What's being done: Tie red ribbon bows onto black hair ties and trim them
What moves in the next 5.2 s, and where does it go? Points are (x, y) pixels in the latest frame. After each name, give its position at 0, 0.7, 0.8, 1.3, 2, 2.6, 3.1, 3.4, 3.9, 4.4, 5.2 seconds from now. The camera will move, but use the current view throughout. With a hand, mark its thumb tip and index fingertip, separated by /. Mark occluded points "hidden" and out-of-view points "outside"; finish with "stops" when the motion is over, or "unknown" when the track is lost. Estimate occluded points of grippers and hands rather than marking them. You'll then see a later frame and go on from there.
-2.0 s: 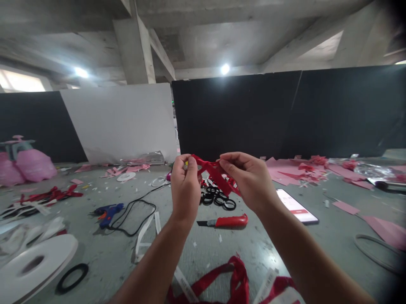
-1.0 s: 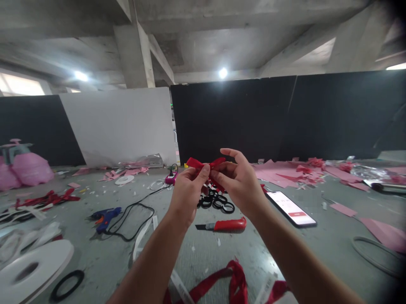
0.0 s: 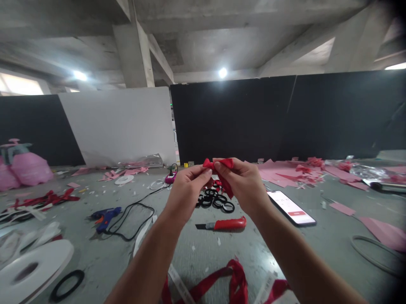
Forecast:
red ribbon bow: (216, 165) (220, 164) (218, 163) (208, 168) (209, 169) (201, 163) (215, 164) (212, 166) (208, 169) (209, 164) (208, 165)
left hand: (213, 170)/(218, 171) (223, 174)/(227, 173) (220, 170)/(223, 165) (202, 162)/(204, 164) (210, 164)/(210, 174) (204, 160)/(206, 170) (212, 167)/(212, 167) (208, 163)/(208, 167) (199, 161)/(198, 168) (209, 162)/(210, 165) (211, 164)/(210, 169)
right hand: (216, 162)/(212, 161) (218, 162)/(215, 162) (216, 163)/(215, 161) (216, 163)/(211, 164) (217, 161)/(214, 162) (213, 177)/(218, 162) (215, 164)/(211, 170) (214, 166)/(208, 164) (214, 166)/(209, 166) (213, 166)/(219, 156) (210, 168)/(213, 162)

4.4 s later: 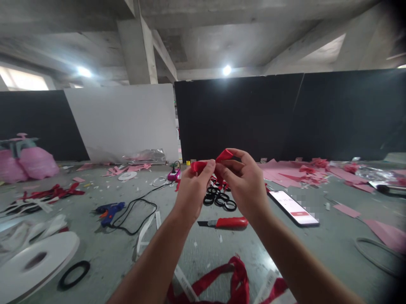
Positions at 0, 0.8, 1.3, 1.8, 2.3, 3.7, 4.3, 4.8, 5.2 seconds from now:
red ribbon bow: (214, 162) (213, 163) (224, 161) (234, 159) (224, 167) (224, 238) (231, 237) (238, 242) (231, 237)
left hand: (214, 160)/(215, 163) (216, 162)/(215, 166) (223, 166)/(226, 170) (222, 174)/(223, 180) (225, 167)/(226, 169) (226, 233)/(223, 244) (232, 241)/(228, 228) (241, 257)/(239, 252) (235, 249)/(240, 247)
right hand: (218, 164)/(225, 154) (216, 166)/(218, 159) (220, 161)/(216, 160) (232, 156)/(228, 161) (226, 169)/(225, 161) (235, 242)/(247, 262) (233, 247)/(230, 247) (236, 244)/(235, 248) (239, 238)/(232, 238)

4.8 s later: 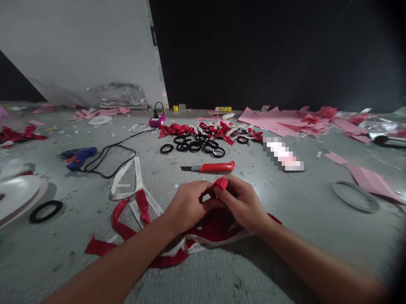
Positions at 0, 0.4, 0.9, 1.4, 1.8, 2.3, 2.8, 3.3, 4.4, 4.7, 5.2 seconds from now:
red ribbon bow: (219, 185) (212, 180) (220, 183) (218, 186) (217, 186) (219, 182) (220, 182) (212, 179) stops
left hand: (220, 197)/(219, 193) (214, 191)/(221, 189) (218, 193)/(219, 195) (211, 192)/(217, 190) (212, 191)/(216, 193) (215, 192)/(213, 202) (215, 187)/(208, 203) (209, 183)/(205, 195) (211, 184)/(212, 187) (211, 186)/(210, 191) (210, 186)/(211, 185)
right hand: (216, 187)/(214, 190) (220, 182)/(213, 181) (221, 181)/(217, 186) (222, 188)/(220, 189) (224, 186)/(227, 194) (226, 178)/(233, 187) (228, 175)/(232, 183) (216, 188)/(213, 184) (219, 189)/(218, 187) (218, 196)/(220, 202) (224, 180)/(218, 190)

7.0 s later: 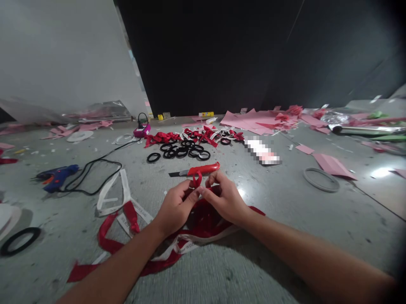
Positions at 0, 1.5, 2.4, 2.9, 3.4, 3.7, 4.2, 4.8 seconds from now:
red ribbon bow: (197, 181) (203, 189) (196, 182) (196, 178) (203, 182) (206, 178) (207, 175) (212, 192)
left hand: (200, 189)/(204, 186) (200, 193)/(202, 178) (196, 187)/(195, 194) (196, 185)/(197, 187) (198, 192)/(201, 191) (199, 190)/(202, 188) (177, 178)/(171, 170) (162, 153)/(157, 153)
right hand: (200, 187)/(208, 187) (195, 197)/(200, 200) (216, 172)/(206, 181) (210, 177)/(210, 186) (202, 183)/(202, 185) (212, 172)/(211, 176) (208, 177)/(205, 174) (206, 191)/(199, 191)

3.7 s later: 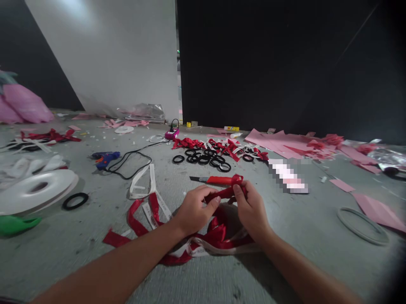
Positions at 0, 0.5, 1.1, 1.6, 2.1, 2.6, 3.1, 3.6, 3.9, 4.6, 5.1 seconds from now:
red ribbon bow: (231, 187) (229, 184) (231, 199) (238, 195) (244, 183) stops
black hair tie: (178, 159) (178, 159) (181, 159) (210, 197) (207, 181) (201, 191) (211, 193) (207, 184) (215, 200) (202, 201) (216, 204)
red utility knife: (216, 181) (216, 181) (216, 181) (216, 181) (216, 181) (213, 180) (221, 180) (233, 178) (239, 183) (212, 196) (224, 191)
left hand: (219, 198)/(222, 196) (201, 181)/(197, 173) (188, 156)/(184, 155) (210, 202)/(207, 200) (208, 177)/(208, 182) (211, 190)/(209, 193) (209, 191)/(212, 192) (210, 189)/(208, 188) (215, 197)/(214, 199) (212, 201)/(206, 207) (220, 197)/(216, 210)
right hand: (235, 184)/(232, 188) (229, 187)/(225, 184) (226, 200)/(220, 199) (225, 197)/(222, 202) (239, 182)/(238, 189) (225, 191)/(220, 183) (230, 189)/(228, 174) (232, 185)/(229, 177) (225, 191)/(226, 192) (224, 207)/(221, 200) (223, 201)/(220, 197)

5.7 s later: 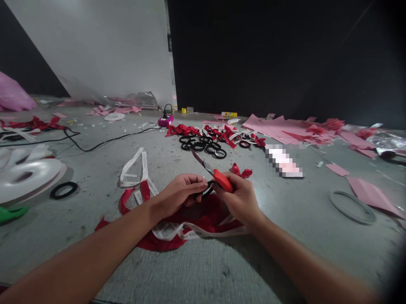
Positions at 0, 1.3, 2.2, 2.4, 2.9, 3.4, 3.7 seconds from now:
black hair tie: (208, 188) (198, 172) (196, 174) (197, 175) (196, 173) stops
left hand: (210, 184)/(205, 190) (197, 173)/(195, 174) (195, 175)/(192, 176) (197, 178)/(193, 176) (196, 175)/(194, 171) (195, 172)/(191, 175) (194, 174)/(189, 175)
right hand: (214, 185)/(213, 183) (212, 184)/(214, 174) (215, 184)/(214, 177) stops

